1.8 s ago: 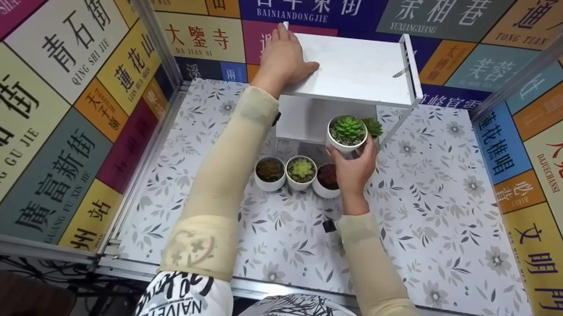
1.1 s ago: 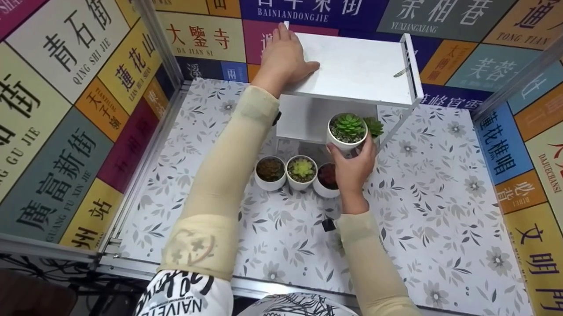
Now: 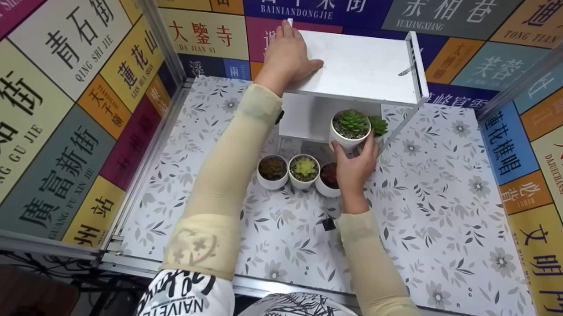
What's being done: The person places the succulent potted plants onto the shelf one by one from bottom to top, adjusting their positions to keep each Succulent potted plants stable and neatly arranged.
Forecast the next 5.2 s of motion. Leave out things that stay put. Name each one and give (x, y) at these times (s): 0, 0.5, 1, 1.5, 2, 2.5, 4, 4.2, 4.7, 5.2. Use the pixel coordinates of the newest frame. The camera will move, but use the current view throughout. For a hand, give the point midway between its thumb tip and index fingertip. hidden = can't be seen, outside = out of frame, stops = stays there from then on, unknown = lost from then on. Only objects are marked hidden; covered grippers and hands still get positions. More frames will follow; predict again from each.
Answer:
right hand: (357, 130) (357, 130) (356, 133) (356, 136) (356, 140) (355, 146) (350, 162) (348, 164) (345, 167) (342, 169)

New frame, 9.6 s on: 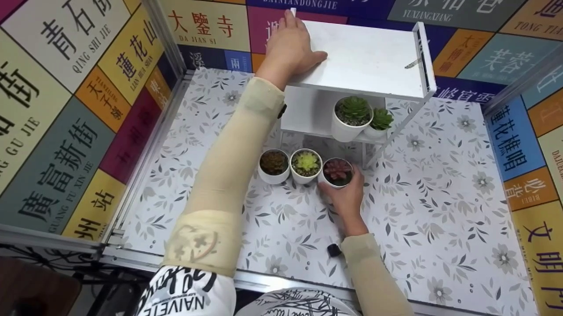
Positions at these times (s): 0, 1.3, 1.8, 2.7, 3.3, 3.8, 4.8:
red succulent in white pot: (337, 174) (341, 172) (346, 169) (344, 165) (341, 162) (336, 156) (323, 149)
right hand: (342, 170) (346, 168) (352, 164) (348, 161) (345, 159) (340, 153) (328, 144)

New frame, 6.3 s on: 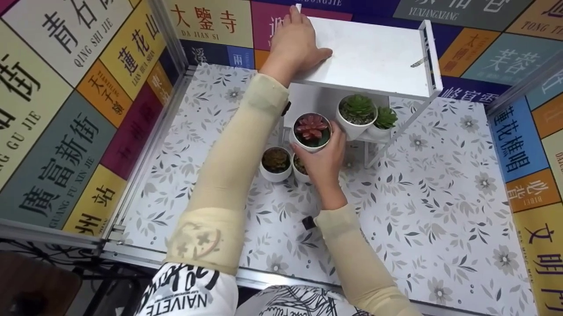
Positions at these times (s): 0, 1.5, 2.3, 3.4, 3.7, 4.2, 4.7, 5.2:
red succulent in white pot: (311, 133) (314, 129) (316, 127) (316, 118) (314, 111) stops
right hand: (317, 128) (319, 128) (321, 129) (324, 128) (324, 128) (322, 129) (320, 134) (322, 140)

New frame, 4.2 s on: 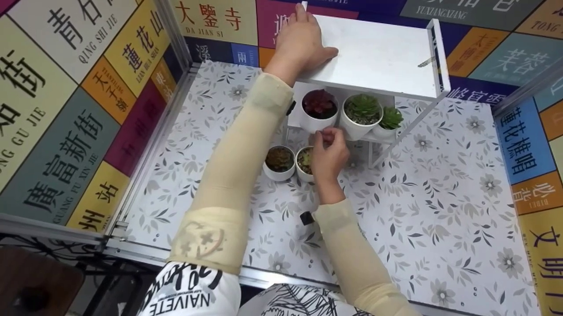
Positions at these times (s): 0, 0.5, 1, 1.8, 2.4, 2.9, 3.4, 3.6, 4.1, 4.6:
yellow-green succulent in white pot: (304, 163) (304, 163) (304, 163) (304, 163) (304, 163) (304, 163) (304, 163) (304, 163) (316, 164) (315, 163)
right hand: (326, 128) (324, 134) (326, 139) (318, 145) (319, 148) (318, 150) (316, 153) stops

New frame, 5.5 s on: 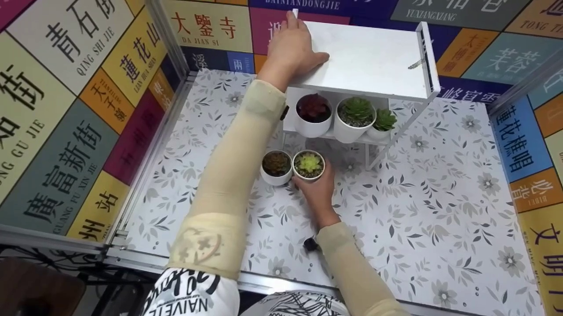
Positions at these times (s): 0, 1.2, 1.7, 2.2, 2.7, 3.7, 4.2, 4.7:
yellow-green succulent in white pot: (309, 166) (309, 165) (310, 167) (312, 166) (314, 163) (325, 158) (331, 156) (344, 150)
right hand: (313, 162) (313, 163) (314, 164) (316, 164) (317, 161) (327, 155) (333, 152) (346, 146)

